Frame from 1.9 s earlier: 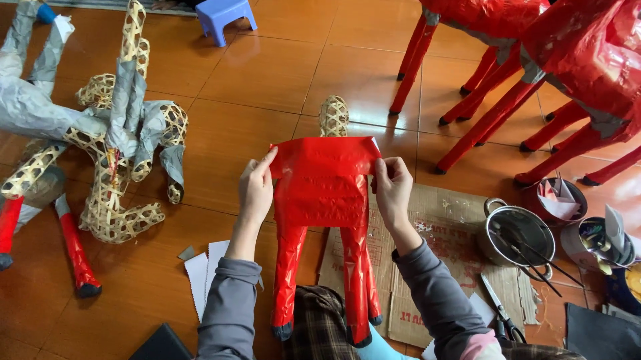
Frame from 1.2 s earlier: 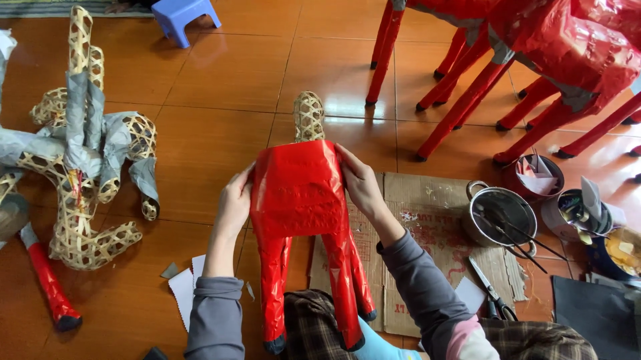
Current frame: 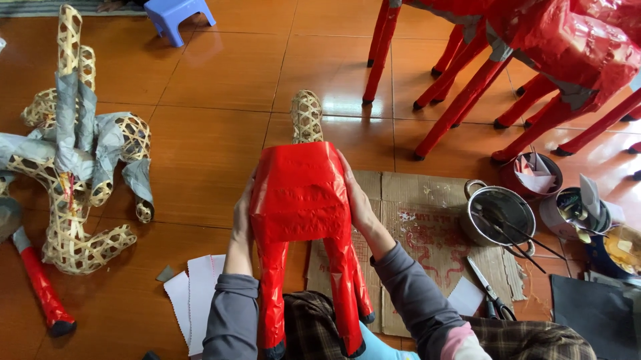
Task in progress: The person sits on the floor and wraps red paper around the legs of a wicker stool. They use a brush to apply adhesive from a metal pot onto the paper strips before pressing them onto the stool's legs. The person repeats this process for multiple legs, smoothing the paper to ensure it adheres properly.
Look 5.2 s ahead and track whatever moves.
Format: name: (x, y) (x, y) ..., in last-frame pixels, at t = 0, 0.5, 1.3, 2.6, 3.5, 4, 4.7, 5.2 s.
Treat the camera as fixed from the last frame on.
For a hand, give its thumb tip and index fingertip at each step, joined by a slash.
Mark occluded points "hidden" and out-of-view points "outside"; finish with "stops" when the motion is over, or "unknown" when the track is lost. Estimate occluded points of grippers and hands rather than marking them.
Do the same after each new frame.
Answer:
wicker animal frame with red paper legs: (301, 200) (298, 201) (352, 167) (367, 153) (360, 152) stops
red paper strip with white back: (465, 297) (465, 297) (465, 297) (465, 297) (454, 316) (441, 314) (434, 297) (428, 289)
thin glue brush: (516, 247) (516, 247) (516, 247) (516, 247) (516, 247) (516, 247) (511, 238) (499, 232)
left hand: (251, 207)/(252, 186) (247, 242)/(257, 224) (327, 262)/(316, 249) (340, 249)/(320, 235) (415, 310)/(414, 305) (413, 309)/(413, 305) (424, 315)/(414, 295) (434, 308)/(414, 284)
right hand: (344, 173)/(334, 149) (365, 229)/(349, 210) (380, 247)/(383, 242) (423, 282)/(426, 279) (429, 311)/(432, 308) (446, 285)/(450, 277) (526, 265)/(520, 253) (522, 267)/(510, 251)

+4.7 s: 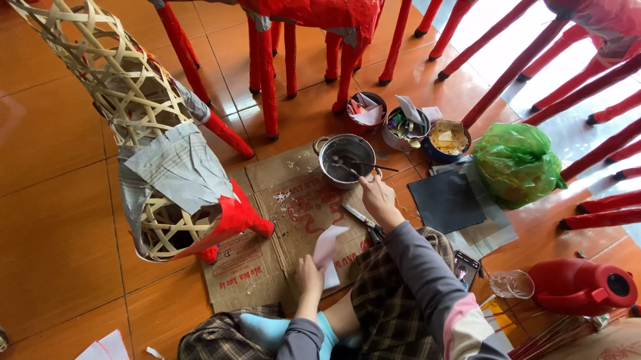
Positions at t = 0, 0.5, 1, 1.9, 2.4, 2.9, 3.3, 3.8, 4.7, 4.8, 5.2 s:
red paper strip with white back: (327, 250) (313, 247) (310, 244) (308, 243) (306, 242) (305, 245) (306, 245) (304, 245) (305, 237) (303, 236) (301, 253)
thin glue brush: (353, 172) (340, 172) (341, 165) (321, 251) (334, 287) (303, 229) (303, 222) (311, 220) (343, 180) (352, 183) (352, 183)
left hand: (324, 269)/(311, 257) (321, 260)/(302, 250) (311, 254)/(295, 239) (316, 263)/(314, 264) (312, 258)/(309, 261) (316, 258)/(310, 262) (313, 260)/(308, 263) (311, 285)/(309, 267) (315, 268)/(313, 270) (312, 266)/(312, 269) (306, 265)/(307, 265)
right hand: (367, 188)/(361, 181) (363, 192)/(352, 183) (354, 194)/(351, 187) (343, 268)/(335, 265) (361, 308)/(351, 299) (324, 251)/(319, 243) (323, 244)/(319, 236) (326, 240)/(321, 235) (350, 201)/(344, 186) (339, 209)/(339, 191) (344, 200)/(346, 202)

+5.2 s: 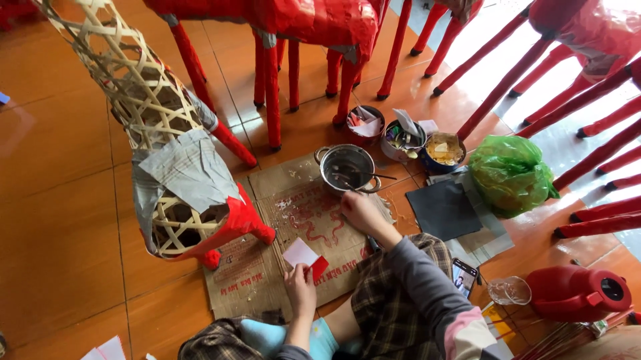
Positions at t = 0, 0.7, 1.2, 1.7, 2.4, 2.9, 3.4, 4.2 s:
red paper strip with white back: (303, 258) (301, 256) (300, 255) (300, 255) (294, 274) (283, 267) (239, 265) (192, 244)
left hand: (309, 270)/(309, 271) (310, 273)/(312, 272) (313, 271)/(311, 272) (312, 271)/(311, 271) (266, 288)/(266, 285) (248, 295)/(249, 292) (194, 300)/(194, 298) (133, 265)/(135, 264)
right hand: (345, 205)/(348, 207) (345, 255)/(342, 247) (343, 258)/(336, 245) (339, 266)/(325, 242) (318, 267)/(313, 261) (309, 250)/(310, 249) (286, 233)/(289, 227) (243, 206)/(245, 211)

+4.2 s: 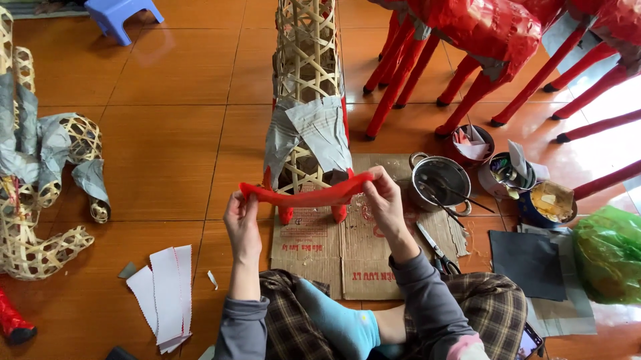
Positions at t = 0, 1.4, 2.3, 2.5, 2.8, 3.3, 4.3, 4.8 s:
red paper strip with white back: (307, 196) (318, 188) (328, 183) (332, 184) (335, 183) (347, 188) (315, 193) (320, 194)
left hand: (255, 194)/(257, 194) (271, 157)/(272, 145) (267, 177)/(270, 153) (267, 178)/(269, 153) (264, 176)/(264, 157) (268, 170)/(281, 158) (302, 194)/(290, 196) (305, 186)/(289, 181)
right hand: (364, 180)/(362, 185) (355, 159)/(356, 138) (343, 186)/(348, 153) (346, 183)/(350, 151) (346, 186)/(369, 151) (360, 182)/(368, 153) (333, 206)/(338, 187) (329, 199)/(327, 184)

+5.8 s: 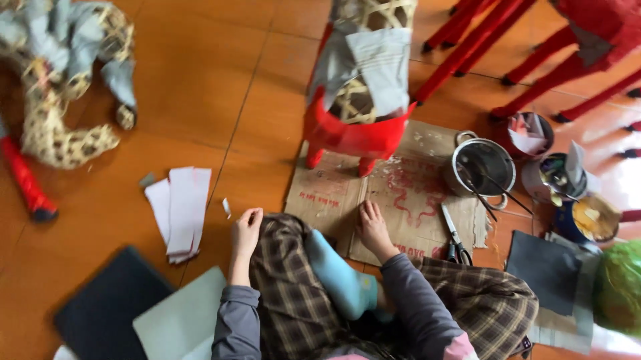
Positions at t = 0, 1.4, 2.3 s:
red paper strip with white back and zigzag edge: (182, 210) (186, 209) (401, 264)
left hand: (260, 210)/(260, 208) (184, 247)/(170, 241) (386, 239)/(393, 244)
right hand: (358, 228)/(361, 206) (355, 239)/(360, 217) (410, 251)/(415, 226)

